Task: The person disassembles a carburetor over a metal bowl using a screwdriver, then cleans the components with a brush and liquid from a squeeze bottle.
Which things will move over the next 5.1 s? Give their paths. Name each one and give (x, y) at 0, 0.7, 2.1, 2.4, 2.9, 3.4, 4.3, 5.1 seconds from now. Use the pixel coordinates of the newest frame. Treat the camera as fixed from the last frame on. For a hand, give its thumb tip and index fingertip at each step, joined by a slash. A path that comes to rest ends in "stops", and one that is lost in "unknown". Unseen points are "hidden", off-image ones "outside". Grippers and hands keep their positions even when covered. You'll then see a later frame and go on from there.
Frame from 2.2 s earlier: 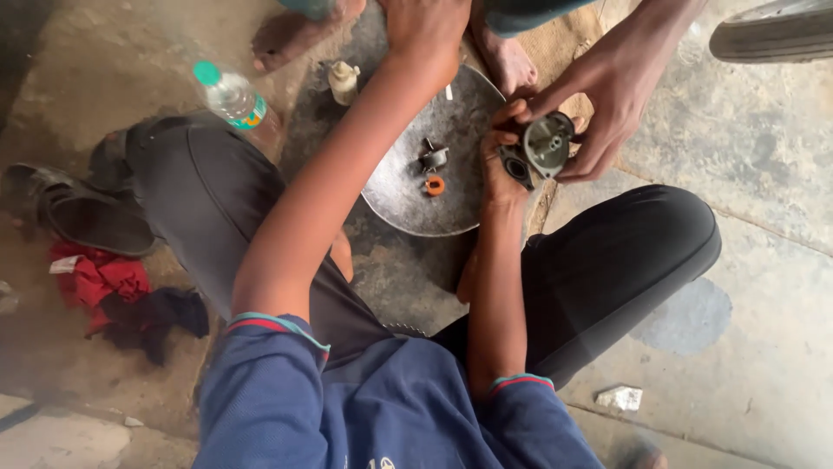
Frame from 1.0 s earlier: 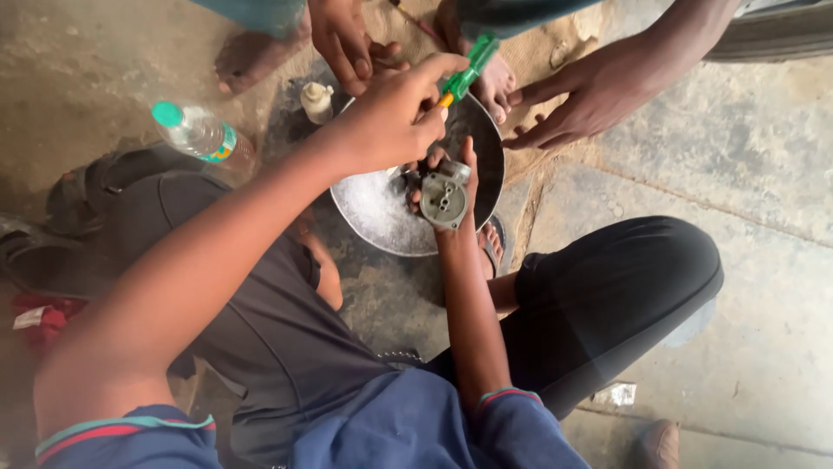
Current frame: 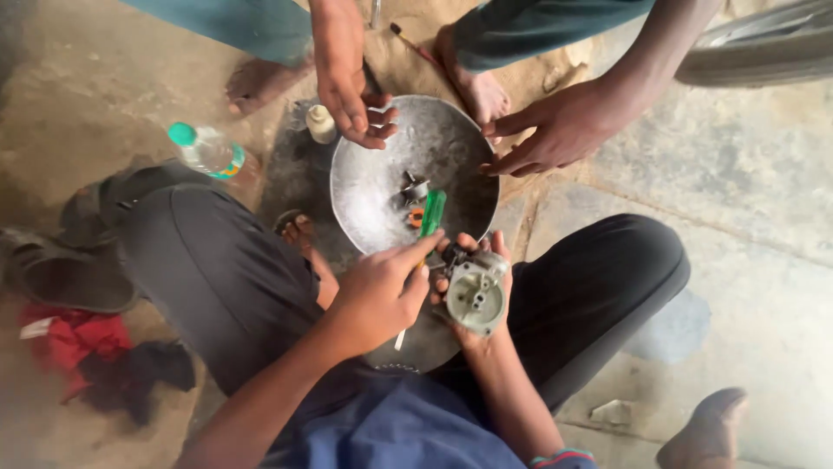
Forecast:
grey metal carburetor body: (474, 293) (476, 304) (468, 277) (450, 276) (443, 269) (430, 313) (421, 289) (416, 218)
green-handled screwdriver: (423, 258) (423, 263) (420, 227) (418, 221) (415, 220) (406, 254) (494, 202) (469, 197)
left hand: (426, 267)/(441, 231) (426, 282)/(440, 240) (441, 226)/(435, 216) (434, 233)/(437, 217) (434, 238)/(429, 220) (414, 265)/(418, 246) (401, 255)/(426, 251) (382, 214)/(410, 208)
right hand: (504, 236)/(462, 240) (495, 247)/(459, 248) (524, 223)/(486, 225) (513, 233)/(466, 216) (486, 218)/(479, 198) (459, 270)/(414, 201) (500, 221)/(507, 196) (472, 237)/(467, 198)

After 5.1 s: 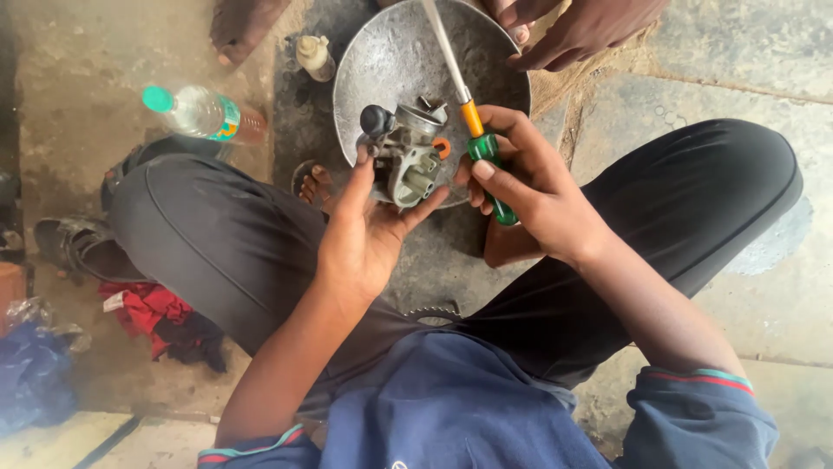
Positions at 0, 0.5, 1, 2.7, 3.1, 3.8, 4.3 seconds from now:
grey metal carburetor body: (406, 154) (403, 149) (396, 154) (297, 122) (321, 153) (379, 121) (395, 128)
green-handled screwdriver: (470, 115) (504, 107) hidden (400, 84) stops
left hand: (361, 157)/(397, 142) (376, 165)/(374, 122) (366, 176)/(383, 125) (276, 141)/(279, 116) (295, 146)/(306, 118) (344, 120)/(376, 115) (359, 116)/(400, 115)
right hand: (476, 169)/(465, 118) (508, 151)/(500, 112) (489, 202)/(478, 182) outside outside outside outside

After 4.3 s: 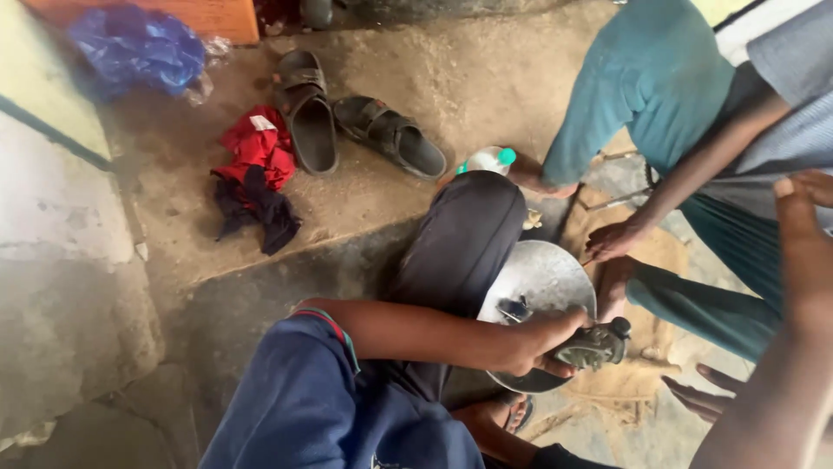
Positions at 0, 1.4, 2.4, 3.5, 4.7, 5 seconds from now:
grey metal carburetor body: (590, 344) (590, 340) (637, 336) (657, 344) (615, 325) (610, 322)
left hand: (591, 320)/(594, 342) (654, 30)/(652, 40) (646, 313)/(635, 329) (692, 345)/(678, 339) (632, 326)/(613, 314) (623, 329)/(610, 311)
right hand: (791, 210)/(789, 209) (624, 333)/(609, 326) (662, 340)/(666, 330) (642, 368)/(661, 347) (585, 366)/(606, 339) (573, 365)/(602, 332)

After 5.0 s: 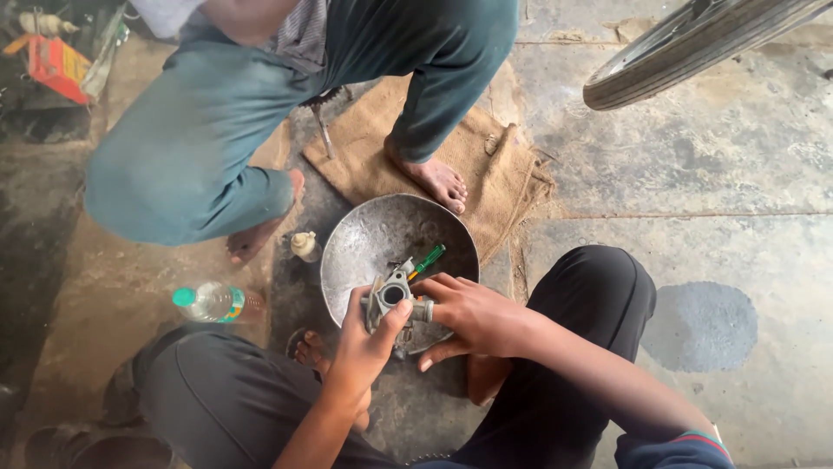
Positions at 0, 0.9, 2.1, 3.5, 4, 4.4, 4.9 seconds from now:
grey metal carburetor body: (397, 307) (400, 318) (527, 137) outside outside outside outside
left hand: (402, 304)/(395, 291) (430, 337)/(387, 285) (343, 260)/(363, 242) outside outside outside outside
right hand: (427, 373)/(409, 314) (426, 351)/(426, 341) (536, 173)/(528, 164) (525, 2)/(522, 21) outside outside outside

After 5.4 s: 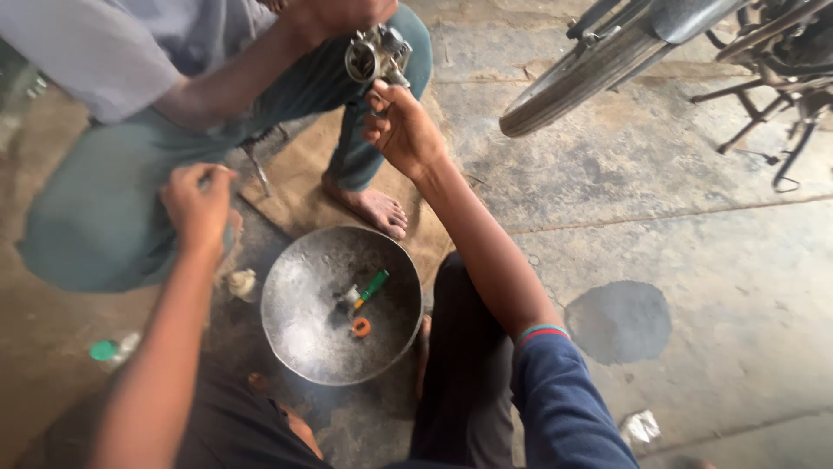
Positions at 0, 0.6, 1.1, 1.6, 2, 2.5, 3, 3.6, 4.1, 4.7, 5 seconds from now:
grey metal carburetor body: (376, 57) (386, 66) (360, 81) (347, 104) (354, 179) (389, 238) (386, 240) (381, 244) (382, 248) (319, 250) (324, 262)
left hand: (229, 166)/(231, 169) (246, 167)/(249, 171) (255, 163)/(260, 165) (257, 168)/(264, 172) (266, 169)/(266, 169) (270, 167)/(272, 169) (269, 163)/(271, 165) (270, 165)/(270, 166) (273, 168)/(272, 169) (270, 229)/(297, 239) (306, 245)/(319, 239)
right hand: (383, 83)/(387, 89) (394, 91)/(395, 101) (373, 103)/(375, 107) (360, 124)/(364, 124) (354, 165)/(362, 179) (370, 223)/(396, 230) (369, 248)/(400, 246) (367, 254)/(394, 247) (370, 259)/(395, 250) (327, 251)/(347, 253) (340, 283)/(356, 263)

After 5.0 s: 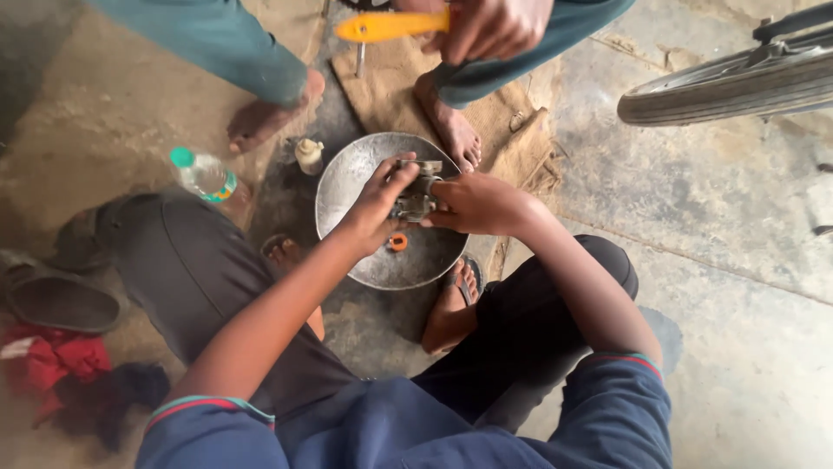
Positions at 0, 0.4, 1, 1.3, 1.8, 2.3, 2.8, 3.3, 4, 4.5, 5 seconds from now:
grey metal carburetor body: (416, 191) (390, 166) (365, 178) (370, 180) (370, 182) (370, 183) (449, 282) (465, 328) (374, 188) (375, 190) (377, 194)
yellow-handled paintbrush: (410, 25) (410, 25) (492, 163) (444, 220) (450, 216) (460, 236) (464, 247) (462, 242) (451, 242) stops
left hand: (409, 167)/(415, 162) (380, 144)/(386, 149) (351, 152)/(358, 158) (354, 158)/(362, 163) unknown
right hand: (426, 223)/(447, 209) (432, 130)/(440, 80) (469, 161)/(475, 172) (436, 229)/(439, 224) (460, 215)/(464, 224) (475, 226)/(473, 231) (472, 234)/(468, 240) (475, 230)/(472, 233) (455, 242)/(453, 240) stops

